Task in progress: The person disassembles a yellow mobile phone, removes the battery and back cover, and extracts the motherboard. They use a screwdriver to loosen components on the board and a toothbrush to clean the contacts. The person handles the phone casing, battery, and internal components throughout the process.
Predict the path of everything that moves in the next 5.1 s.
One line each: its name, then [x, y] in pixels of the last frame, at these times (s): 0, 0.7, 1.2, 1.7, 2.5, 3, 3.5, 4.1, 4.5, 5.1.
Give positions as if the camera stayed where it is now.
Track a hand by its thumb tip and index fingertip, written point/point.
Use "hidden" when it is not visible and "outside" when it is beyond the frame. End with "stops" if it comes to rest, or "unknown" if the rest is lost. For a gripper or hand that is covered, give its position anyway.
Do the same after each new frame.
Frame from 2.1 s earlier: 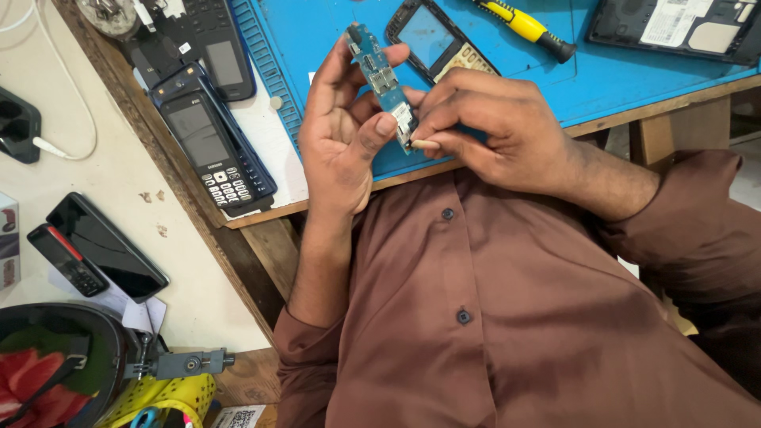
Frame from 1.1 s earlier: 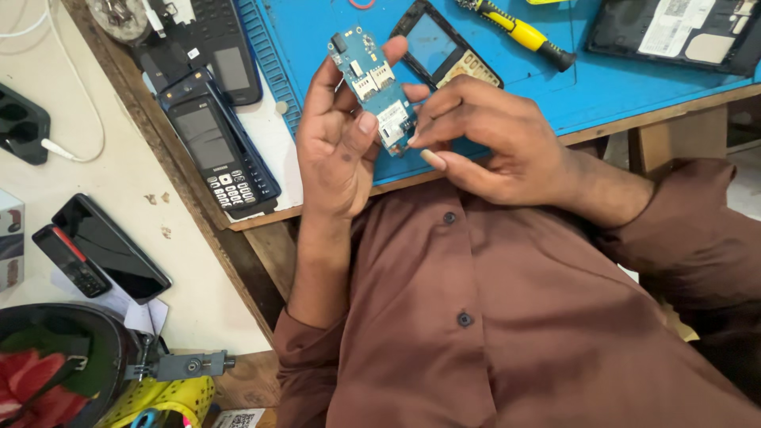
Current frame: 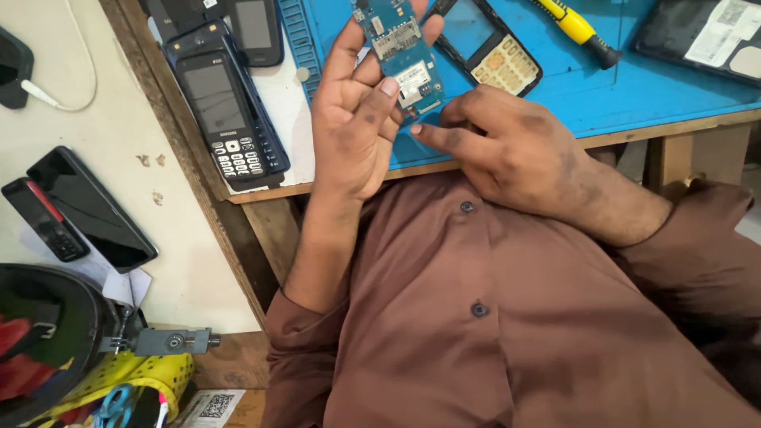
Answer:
blue phone circuit board: [402, 51] [404, 49] [407, 49] [410, 47] [407, 56] [404, 64] [388, 85] [397, 85] [391, 76] [388, 67]
yellow and black screwdriver: [567, 18] [567, 18] [567, 18] [567, 18] [567, 18] [567, 18] [567, 18] [560, 19] [571, 25] [497, 110]
left hand: [395, 81]/[375, 10] [400, 77]/[378, 11] [402, 75]/[380, 10] [407, 79]/[393, 16] [400, 82]/[385, 14] [396, 77]/[383, 23] [379, 80]/[375, 49] [378, 72]/[393, 8] [374, 76]/[372, 0] [364, 75]/[386, 8]
right hand: [457, 144]/[415, 133] [458, 144]/[415, 131] [467, 136]/[418, 124] [471, 135]/[419, 108] [504, 107]/[454, 104] [636, 0]/outside outside [546, 35]/[558, 23] [570, 30]/[578, 28] [476, 120]/[477, 105]

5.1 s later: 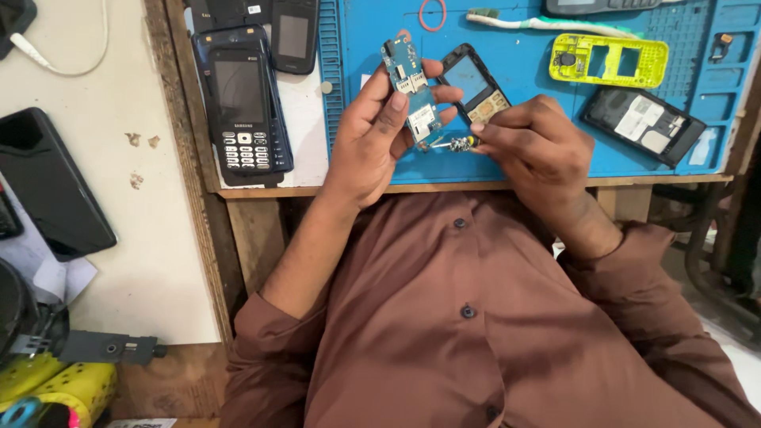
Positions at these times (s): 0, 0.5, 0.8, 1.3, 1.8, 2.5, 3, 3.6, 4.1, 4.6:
blue phone circuit board: [413, 92] [416, 91] [417, 89] [428, 93] [423, 90] [416, 87] [415, 86] [410, 88] [402, 85] [404, 85]
left hand: [398, 92]/[415, 49] [401, 94]/[431, 76] [405, 97]/[430, 74] [420, 103]/[433, 70] unknown
right hand: [472, 146]/[479, 131] [478, 136]/[477, 128] [476, 132]/[477, 126] [473, 143]/[471, 135] [485, 137]/[483, 132] [486, 138]/[482, 131] [476, 134]/[485, 129] [474, 140]/[484, 130] [469, 151]/[480, 143] [473, 149]/[484, 147]

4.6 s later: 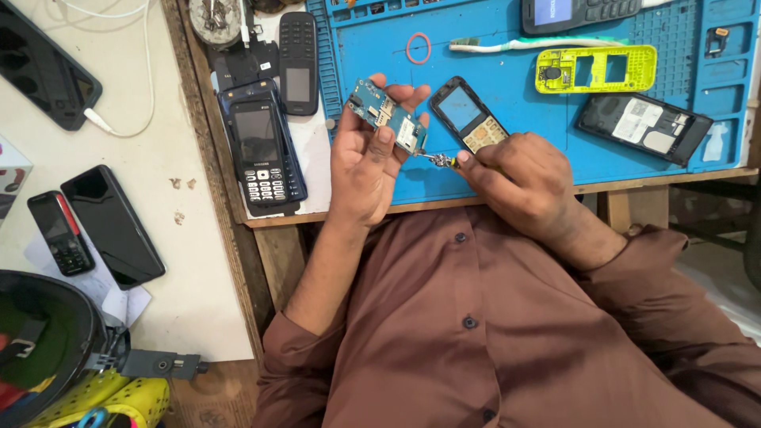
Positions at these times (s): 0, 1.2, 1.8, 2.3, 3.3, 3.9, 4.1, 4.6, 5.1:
left hand: [388, 128]/[380, 80] [389, 127]/[379, 80] [401, 131]/[376, 93] [412, 131]/[383, 98] [401, 119]/[380, 96] [399, 123]/[380, 97] [400, 120]/[381, 97] [399, 123]/[390, 91] [402, 126]/[396, 103]
right hand: [460, 168]/[467, 166] [458, 166]/[464, 162] [465, 158]/[473, 157] [470, 161]/[478, 150] [467, 165]/[466, 147] stops

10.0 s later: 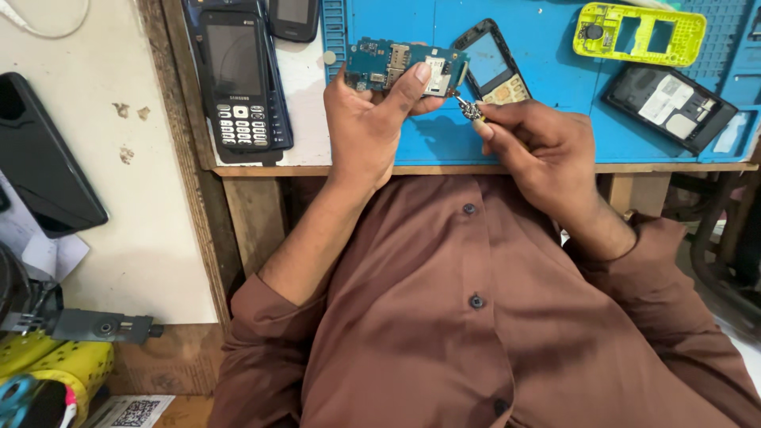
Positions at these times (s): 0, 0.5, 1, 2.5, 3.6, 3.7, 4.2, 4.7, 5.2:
left hand: [420, 67]/[415, 51] [415, 64]/[406, 34] [416, 65]/[405, 32] [415, 68]/[389, 42] [423, 73]/[401, 52] [425, 74]/[402, 51] [415, 67]/[392, 41] [422, 70]/[397, 41] [422, 69]/[398, 36]

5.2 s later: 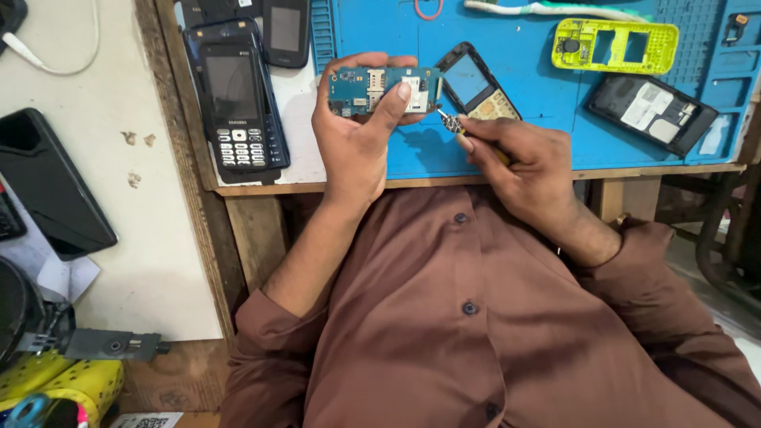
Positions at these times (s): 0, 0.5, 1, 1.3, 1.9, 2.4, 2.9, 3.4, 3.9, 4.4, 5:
blue phone circuit board: [384, 90] [383, 79] [391, 77] [393, 65] [392, 50] [396, 43] [394, 42] [398, 44] [395, 48] [397, 56] [398, 63]
yellow and black screwdriver: [479, 140] [476, 146] [475, 146] [481, 137] [483, 127] [484, 127] [482, 118] [483, 120] [488, 119] [483, 128] [485, 126]
left hand: [404, 87]/[380, 57] [401, 80]/[377, 49] [406, 78]/[399, 58] [406, 74]/[396, 62] [410, 52]/[402, 36] [414, 44]/[404, 24] [409, 42]/[403, 28] [412, 44]/[406, 29] [412, 48]/[401, 43] [409, 60]/[400, 46] [412, 65]/[399, 50]
right hand: [465, 142]/[464, 120] [459, 148]/[461, 127] [458, 148]/[458, 127] [459, 138]/[471, 137] [462, 128]/[461, 104] [460, 123]/[462, 100] [464, 120]/[464, 98] [467, 119]/[465, 101] [465, 121]/[466, 99] [470, 122]/[465, 106] [467, 127]/[470, 110]

